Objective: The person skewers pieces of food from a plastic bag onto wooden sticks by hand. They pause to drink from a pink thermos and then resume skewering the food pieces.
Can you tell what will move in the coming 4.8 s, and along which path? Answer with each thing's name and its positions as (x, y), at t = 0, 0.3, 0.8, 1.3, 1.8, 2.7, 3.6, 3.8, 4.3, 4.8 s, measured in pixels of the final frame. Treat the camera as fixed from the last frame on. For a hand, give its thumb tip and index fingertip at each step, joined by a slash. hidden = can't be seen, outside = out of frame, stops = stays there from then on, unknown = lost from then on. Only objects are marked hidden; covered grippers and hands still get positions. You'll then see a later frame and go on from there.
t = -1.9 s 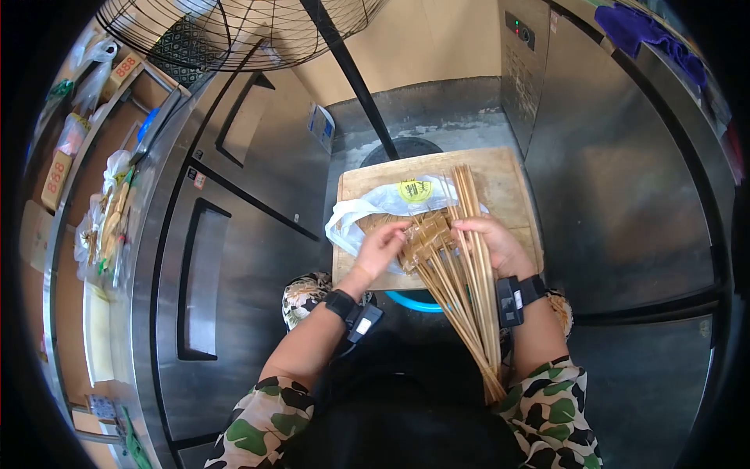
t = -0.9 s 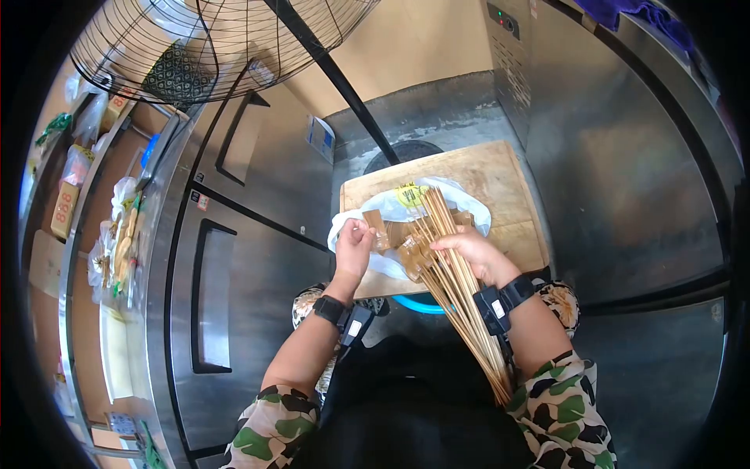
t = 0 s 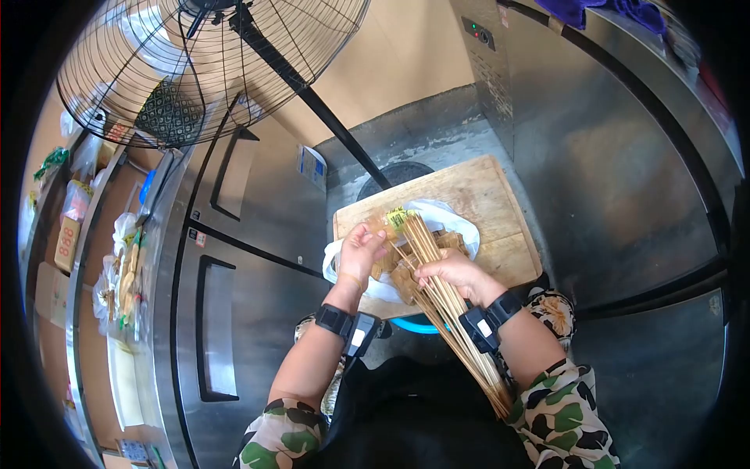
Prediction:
thin brown food slice: (377, 231) (375, 230) (397, 248) (396, 245) (408, 258) hidden hidden hidden hidden hidden
thin brown food slice: hidden hidden hidden hidden hidden hidden (363, 253) (361, 252) (370, 233) (371, 233)
left hand: (383, 232)/(380, 226) (377, 229)/(372, 229) (386, 240)/(390, 237) (384, 237)/(383, 232) (413, 259)/(405, 247) (367, 256)/(366, 252) (357, 261)/(355, 259) (359, 253)/(357, 253) (373, 238)/(372, 233) (369, 235)/(369, 232)

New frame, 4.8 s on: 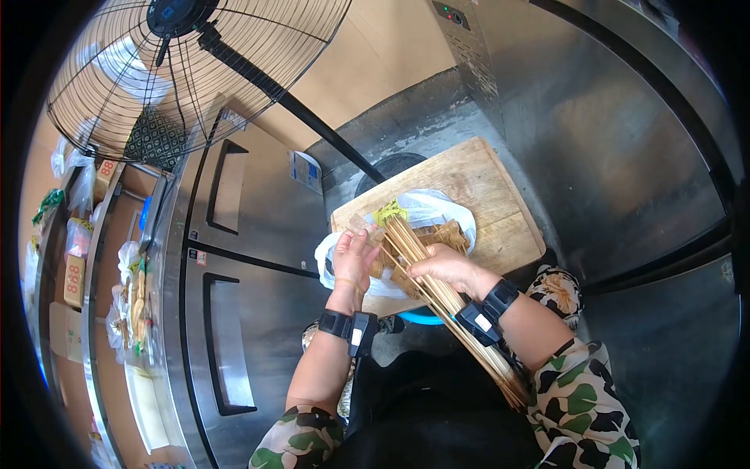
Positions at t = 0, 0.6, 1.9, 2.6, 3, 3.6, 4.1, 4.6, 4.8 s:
thin brown food slice: (366, 230) (370, 237) (385, 252) (385, 251) (396, 261) (407, 275) hidden hidden hidden
left hand: (363, 232)/(363, 229) (372, 238)/(368, 240) (373, 244)/(375, 237) (377, 244)/(375, 237) (393, 255)/(388, 248) (408, 264)/(401, 259) (376, 279)/(369, 269) (360, 253)/(355, 246) (358, 252)/(358, 250)

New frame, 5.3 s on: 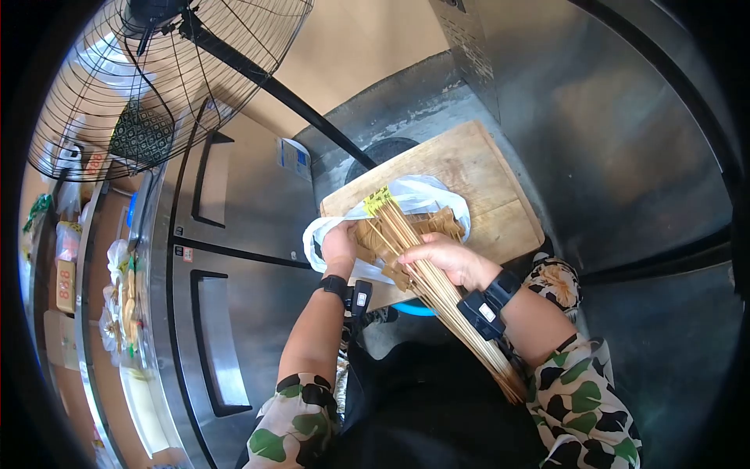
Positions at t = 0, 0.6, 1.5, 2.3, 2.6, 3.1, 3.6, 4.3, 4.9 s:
thin brown food slice: hidden (351, 242) (356, 238) (368, 241) (373, 249) (370, 245) (387, 257) hidden hidden
left hand: (351, 233)/(351, 224) (344, 235)/(340, 228) (357, 236)/(347, 218) (357, 234)/(360, 231) (361, 239)/(363, 235) (356, 235)/(355, 229) (389, 256)/(380, 247) (374, 268)/(356, 255) (365, 268)/(359, 261)
right hand: (401, 259)/(397, 256) (397, 270)/(397, 266) (394, 276)/(396, 270) (395, 272)/(395, 266) (395, 272)/(395, 266) (395, 272)/(396, 269) (401, 268)/(400, 263) stops

